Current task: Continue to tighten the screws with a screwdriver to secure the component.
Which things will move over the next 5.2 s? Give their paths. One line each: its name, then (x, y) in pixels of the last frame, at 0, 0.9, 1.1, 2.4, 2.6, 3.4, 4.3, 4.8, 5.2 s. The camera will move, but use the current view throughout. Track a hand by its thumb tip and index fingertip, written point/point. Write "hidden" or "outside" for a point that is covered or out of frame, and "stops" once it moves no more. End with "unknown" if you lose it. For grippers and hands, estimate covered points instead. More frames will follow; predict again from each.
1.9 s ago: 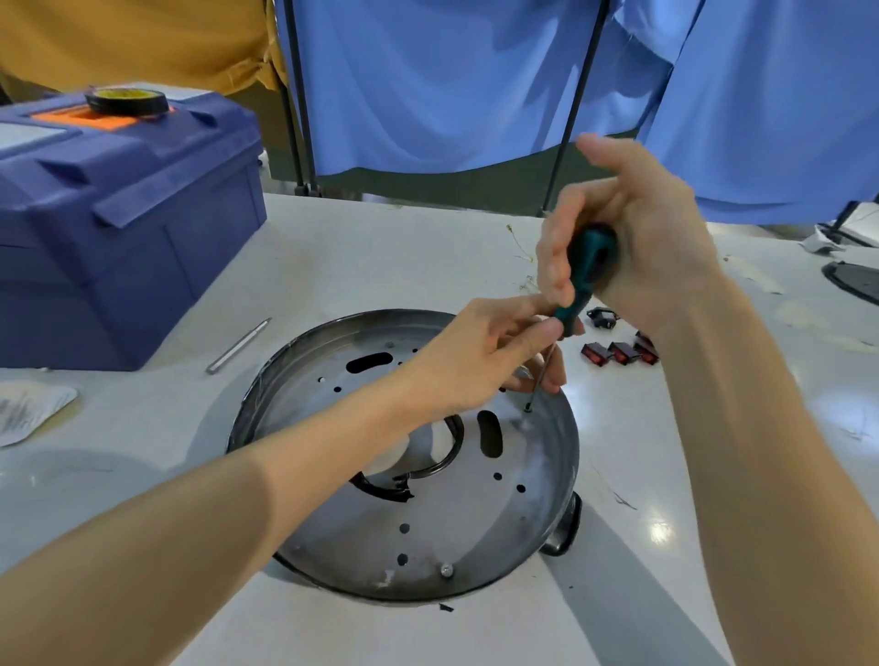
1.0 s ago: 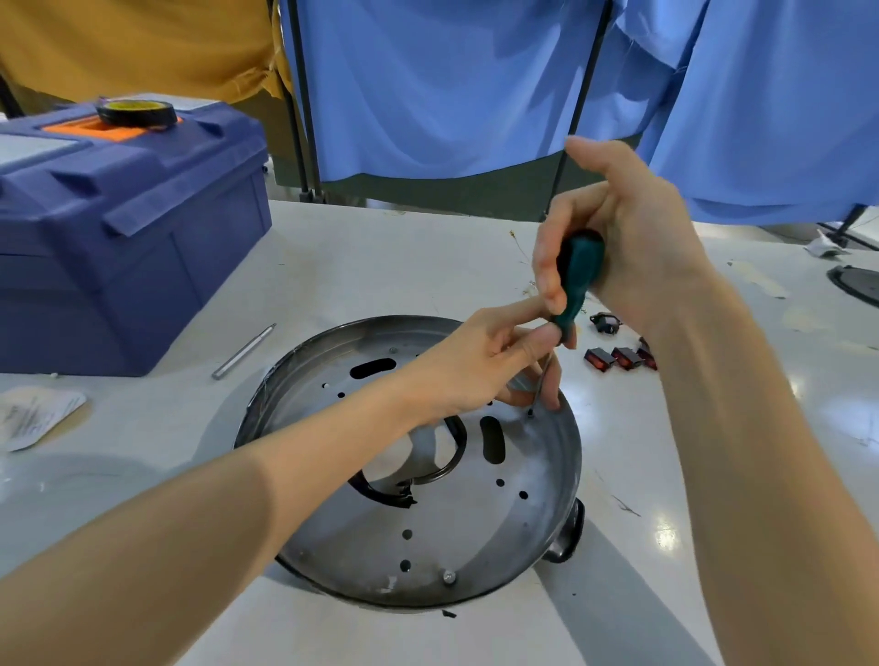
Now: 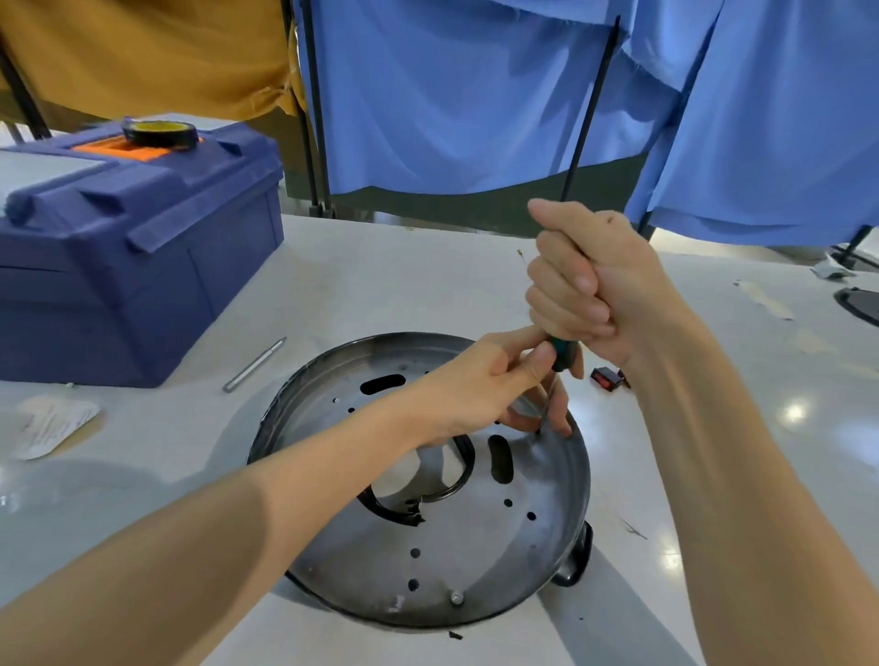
teal-handled screwdriver: (562, 353) (570, 350) (560, 377) (632, 326) (721, 370) (635, 430) (667, 356) (600, 402) (600, 407)
round black housing with metal plate: (419, 478) (419, 478) (419, 478) (419, 478) (422, 483) (442, 431) stops
left hand: (560, 343)/(575, 376) (562, 349)/(586, 356) (570, 356)/(596, 364) (527, 377)/(526, 369) (471, 470)/(461, 447) (495, 452)/(468, 446) (505, 510)/(514, 481) (509, 507)/(521, 475) (509, 507)/(524, 475)
right hand: (532, 208)/(583, 291) (567, 222)/(595, 287) (625, 228)/(575, 296) (712, 206)/(701, 255) (655, 209)/(668, 296) (531, 348)/(544, 371) (738, 185)/(754, 258) (637, 251)/(653, 324) (638, 252)/(655, 329)

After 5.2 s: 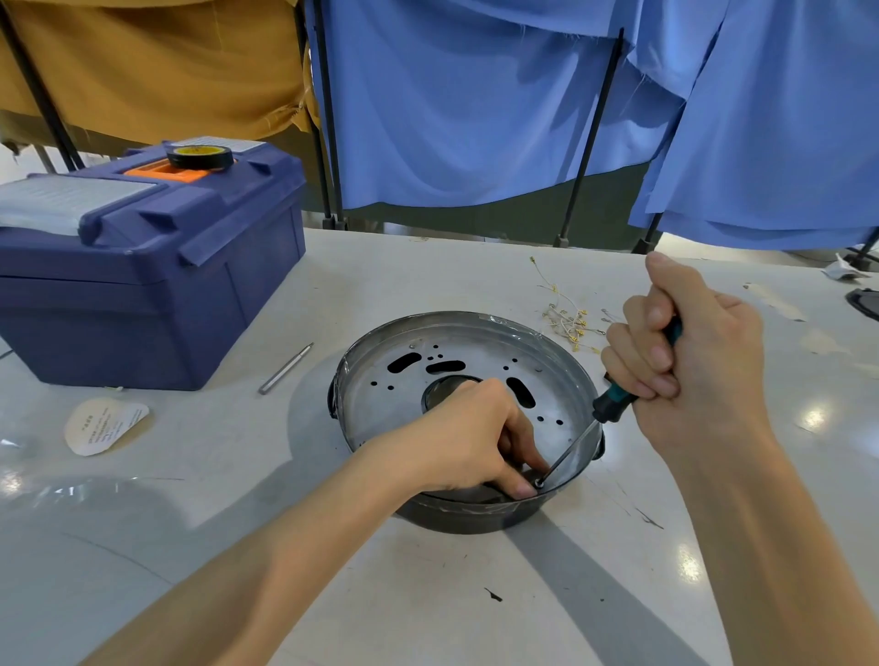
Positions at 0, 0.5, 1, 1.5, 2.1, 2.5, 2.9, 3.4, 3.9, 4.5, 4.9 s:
teal-handled screwdriver: (615, 398) (584, 406) (594, 402) (578, 394) (575, 390) (571, 389) (575, 389) (575, 389) (567, 388) (578, 392) (578, 395)
left hand: (531, 497)/(544, 467) (526, 487)/(537, 456) (580, 446)/(578, 456) (596, 432)/(602, 418) (586, 403)/(594, 397) (574, 407)/(585, 392) (566, 391)/(594, 399) (569, 392)/(585, 393) (562, 385)/(594, 411) (582, 389)/(595, 407) (573, 402)/(601, 410)
right hand: (646, 258)/(663, 326) (600, 317)/(549, 349) (567, 324)/(604, 348) (545, 346)/(628, 336) (553, 344)/(574, 319) (575, 335)/(585, 301) (574, 335)/(567, 285) (569, 328)/(571, 291) (559, 336)/(563, 295) (568, 329)/(569, 298) (561, 328)/(562, 296)

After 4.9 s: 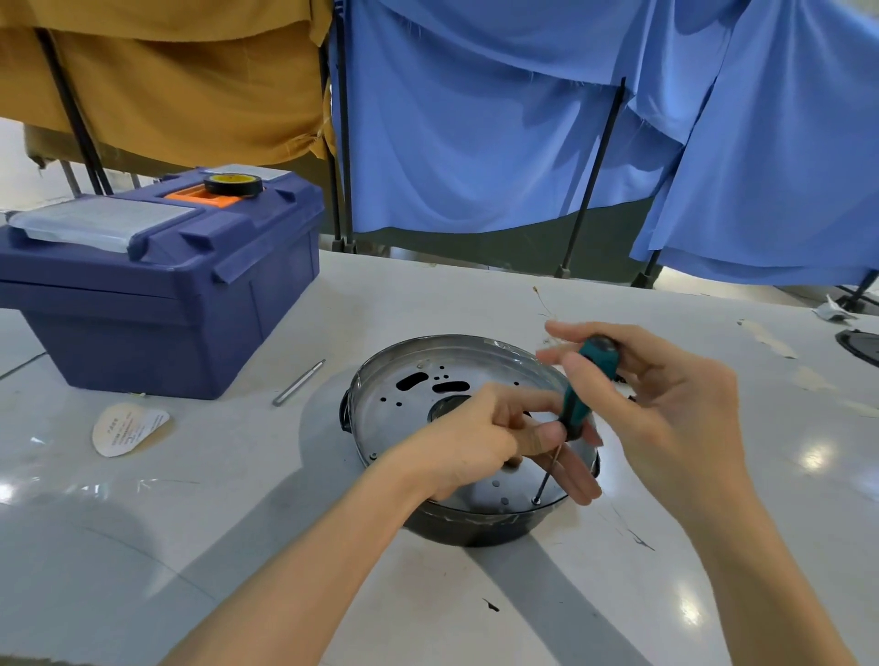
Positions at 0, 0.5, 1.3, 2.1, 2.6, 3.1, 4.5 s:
teal-handled screwdriver: (574, 415) (572, 412) (762, 391) (656, 491) (640, 460) (650, 436) (642, 402)
round black housing with metal plate: (470, 437) (470, 437) (475, 426) (518, 355) (477, 337) (482, 407) (482, 433)
left hand: (570, 422)/(595, 431) (573, 410)/(593, 438) (555, 567)/(543, 482) (540, 344)/(553, 326) (413, 297)/(434, 304) (401, 359)/(410, 396) (429, 339)/(428, 332)
right hand: (560, 353)/(561, 325) (563, 359)/(551, 328) (683, 365)/(687, 395) (565, 420)/(559, 446) (549, 402)/(561, 413) (573, 399)/(609, 403) (562, 372)/(592, 401)

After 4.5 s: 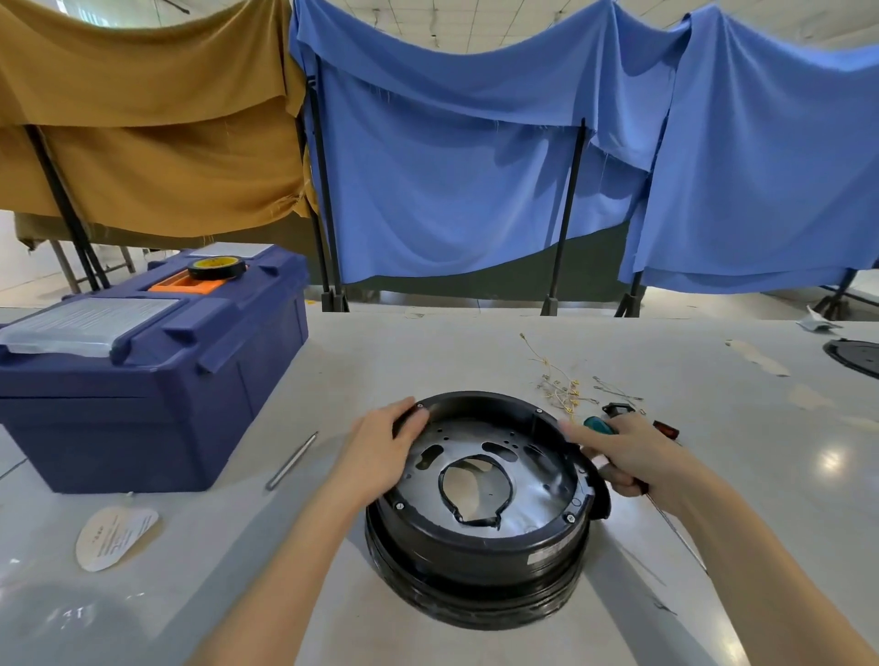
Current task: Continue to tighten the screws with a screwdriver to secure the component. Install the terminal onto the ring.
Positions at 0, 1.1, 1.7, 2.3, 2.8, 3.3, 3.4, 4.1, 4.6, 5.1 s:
teal-handled screwdriver: (636, 478) (637, 483) (617, 459) stops
round black housing with metal plate: (483, 501) (481, 523) (484, 514) (484, 514) (495, 519) (477, 517) (468, 519) stops
small black and red switch: (637, 459) (637, 459) (622, 443) (617, 441) (623, 403) (589, 434) (589, 436) (590, 443) (586, 440) (581, 439)
left hand: (420, 407)/(419, 397) (398, 425)/(391, 423) (401, 411)/(389, 423) (403, 412)/(392, 423) (424, 424)/(426, 419) (452, 405)/(449, 381) (501, 424)/(505, 405) (554, 460)/(551, 451) (563, 457)/(554, 449) (562, 453)/(547, 447)
right hand: (557, 427)/(591, 454) (595, 466)/(594, 468) (604, 440)/(620, 427) (603, 439)/(612, 433) (631, 400)/(617, 400) (588, 434)/(580, 425) (591, 438)/(583, 429) (589, 454)/(580, 442) (587, 451)/(573, 441) (577, 454)/(577, 436)

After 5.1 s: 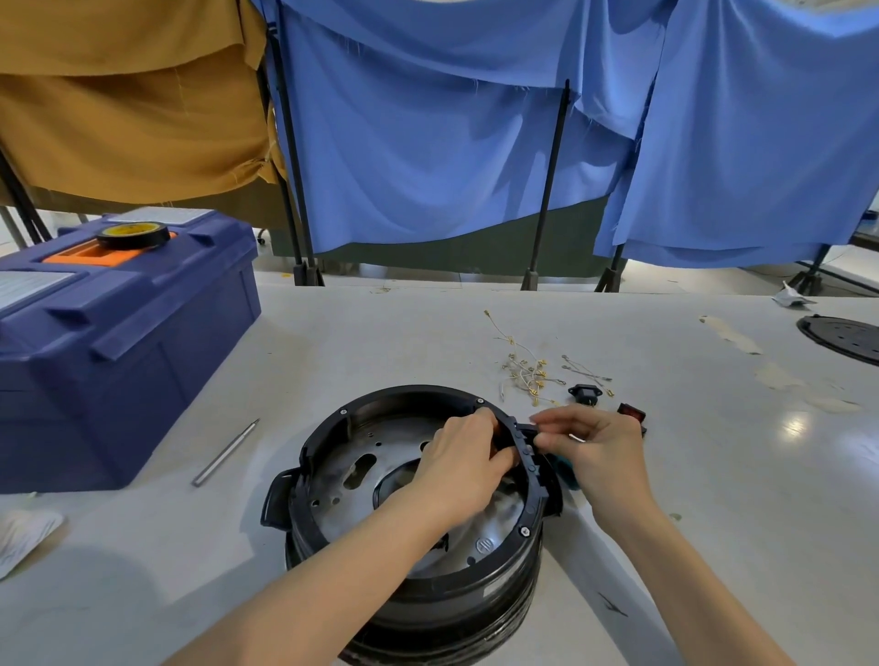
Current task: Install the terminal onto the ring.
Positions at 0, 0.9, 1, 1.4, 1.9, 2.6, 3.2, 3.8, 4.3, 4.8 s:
small black and red switch: (527, 433) (523, 429) (523, 429) (521, 430) (519, 425) (522, 430) (517, 437) (510, 441) (499, 447) (492, 441)
left hand: (518, 441)/(503, 433) (498, 405)/(461, 368) (547, 437)/(481, 385) (547, 457)/(484, 386) (547, 457)/(487, 389) (550, 461)/(487, 391) (515, 482)/(490, 424) (523, 472)/(509, 436) (516, 466)/(501, 432) (510, 456)/(501, 426)
right hand: (534, 441)/(534, 423) (516, 420)/(515, 436) (531, 411)/(518, 436) (539, 410)/(519, 423) (540, 406)/(519, 417) (533, 411)/(524, 452) (529, 445)/(519, 437) (521, 448)/(521, 431) (524, 439)/(523, 429) (529, 432)/(518, 424)

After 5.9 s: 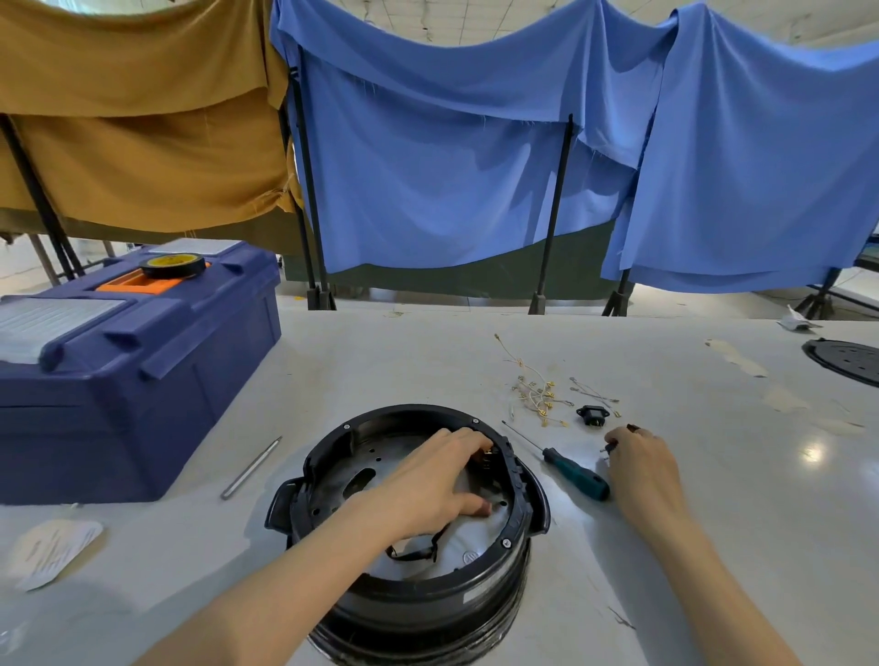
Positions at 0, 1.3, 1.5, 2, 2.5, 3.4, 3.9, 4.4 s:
small black and red switch: (611, 445) (528, 462) (525, 465) (523, 467) (520, 472) (494, 469) stops
left hand: (496, 497)/(500, 437) (503, 480)/(508, 458) (503, 481)/(508, 459) (501, 480)/(506, 456) (500, 477)/(503, 455) (512, 499)/(493, 475) (496, 500)/(492, 476) (500, 514)/(493, 497)
right hand: (625, 461)/(614, 450) (533, 484)/(524, 461) (530, 485)/(520, 461) (531, 481)/(523, 444) (544, 483)/(523, 465) (618, 442)/(596, 427) (624, 461)/(623, 460) (650, 471)/(641, 457)

